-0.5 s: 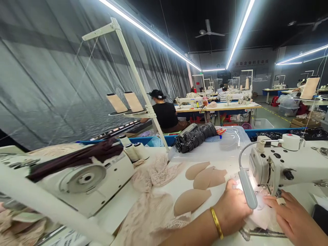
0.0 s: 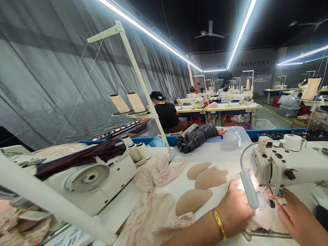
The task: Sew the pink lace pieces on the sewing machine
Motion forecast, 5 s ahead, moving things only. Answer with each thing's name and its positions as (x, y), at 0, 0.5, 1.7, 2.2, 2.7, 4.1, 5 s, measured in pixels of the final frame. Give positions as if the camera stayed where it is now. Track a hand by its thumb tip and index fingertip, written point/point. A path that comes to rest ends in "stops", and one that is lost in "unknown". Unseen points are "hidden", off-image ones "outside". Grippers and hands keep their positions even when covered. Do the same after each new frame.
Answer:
pink lace garment piece: (261, 210) (260, 209) (250, 193) (245, 225) outside outside outside
right hand: (279, 204)/(268, 195) (278, 218)/(266, 211) (273, 213)/(261, 206) unknown

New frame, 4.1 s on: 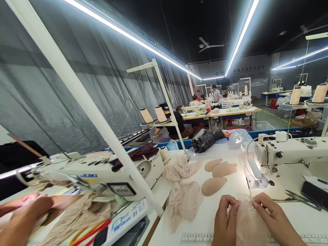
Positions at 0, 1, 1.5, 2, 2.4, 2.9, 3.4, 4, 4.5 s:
pink lace garment piece: (249, 224) (243, 216) (245, 214) (243, 214) (243, 213) (245, 224) (242, 184) (240, 182) (238, 180)
beige bra cup pad: (213, 186) (213, 186) (216, 185) (219, 184) (217, 187) (244, 206) hidden hidden hidden
left hand: (235, 203)/(235, 209) (233, 187)/(230, 184) (225, 176)/(224, 165) (215, 191)/(215, 191) (213, 180)/(217, 180) (252, 217)/(251, 191) (248, 209)/(243, 205) (255, 196)/(252, 198) (258, 198)/(254, 195)
right hand: (252, 202)/(253, 211) (248, 188)/(252, 200) (251, 188)/(251, 198) (251, 190)/(249, 200) (251, 188)/(249, 198) (251, 205)/(249, 207) (259, 194)/(253, 200) (269, 195)/(259, 197) (269, 196)/(260, 197)

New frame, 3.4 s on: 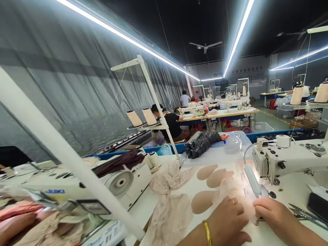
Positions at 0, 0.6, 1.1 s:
pink lace garment piece: (240, 197) (237, 194) (236, 191)
left hand: (247, 229)/(241, 224) (255, 211)/(252, 214) (259, 213)/(255, 210)
right hand: (260, 210)/(253, 217) (271, 210)/(260, 212) (271, 210)/(261, 212)

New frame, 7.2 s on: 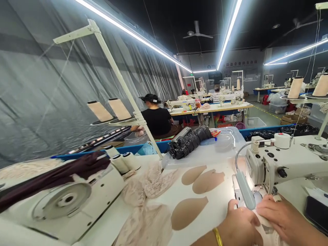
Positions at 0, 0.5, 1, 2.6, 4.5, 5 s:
pink lace garment piece: (268, 229) (268, 225) (268, 227) (261, 213) (253, 205) (244, 189)
left hand: outside/(256, 238) (269, 243)/(263, 228) outside/(261, 222) (244, 214)/(244, 212) (243, 214)/(248, 213) (243, 211)/(246, 212)
right hand: (267, 216)/(259, 224) (269, 208)/(257, 208) unknown

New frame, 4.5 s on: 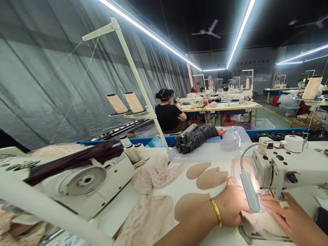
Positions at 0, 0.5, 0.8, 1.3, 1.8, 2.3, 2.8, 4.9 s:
pink lace garment piece: (256, 208) (248, 191) (246, 187) (246, 187) (244, 183) (243, 181) (241, 180) (234, 178)
right hand: (269, 210)/(259, 204) (271, 212)/(261, 204) (273, 209)/(266, 201) (274, 210)/(268, 201) (275, 212)/(268, 205) (271, 226)/(272, 235) (270, 221)/(263, 221) (270, 205)/(260, 200)

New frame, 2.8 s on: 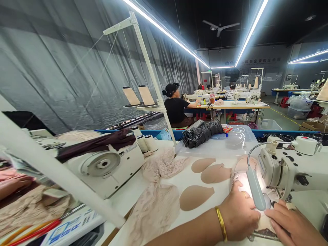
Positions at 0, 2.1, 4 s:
pink lace garment piece: (245, 178) (238, 175) (148, 163)
left hand: (257, 222)/(250, 221) (253, 204)/(255, 207) (173, 167)/(170, 161)
right hand: (273, 221)/(265, 221) (274, 206)/(263, 200) unknown

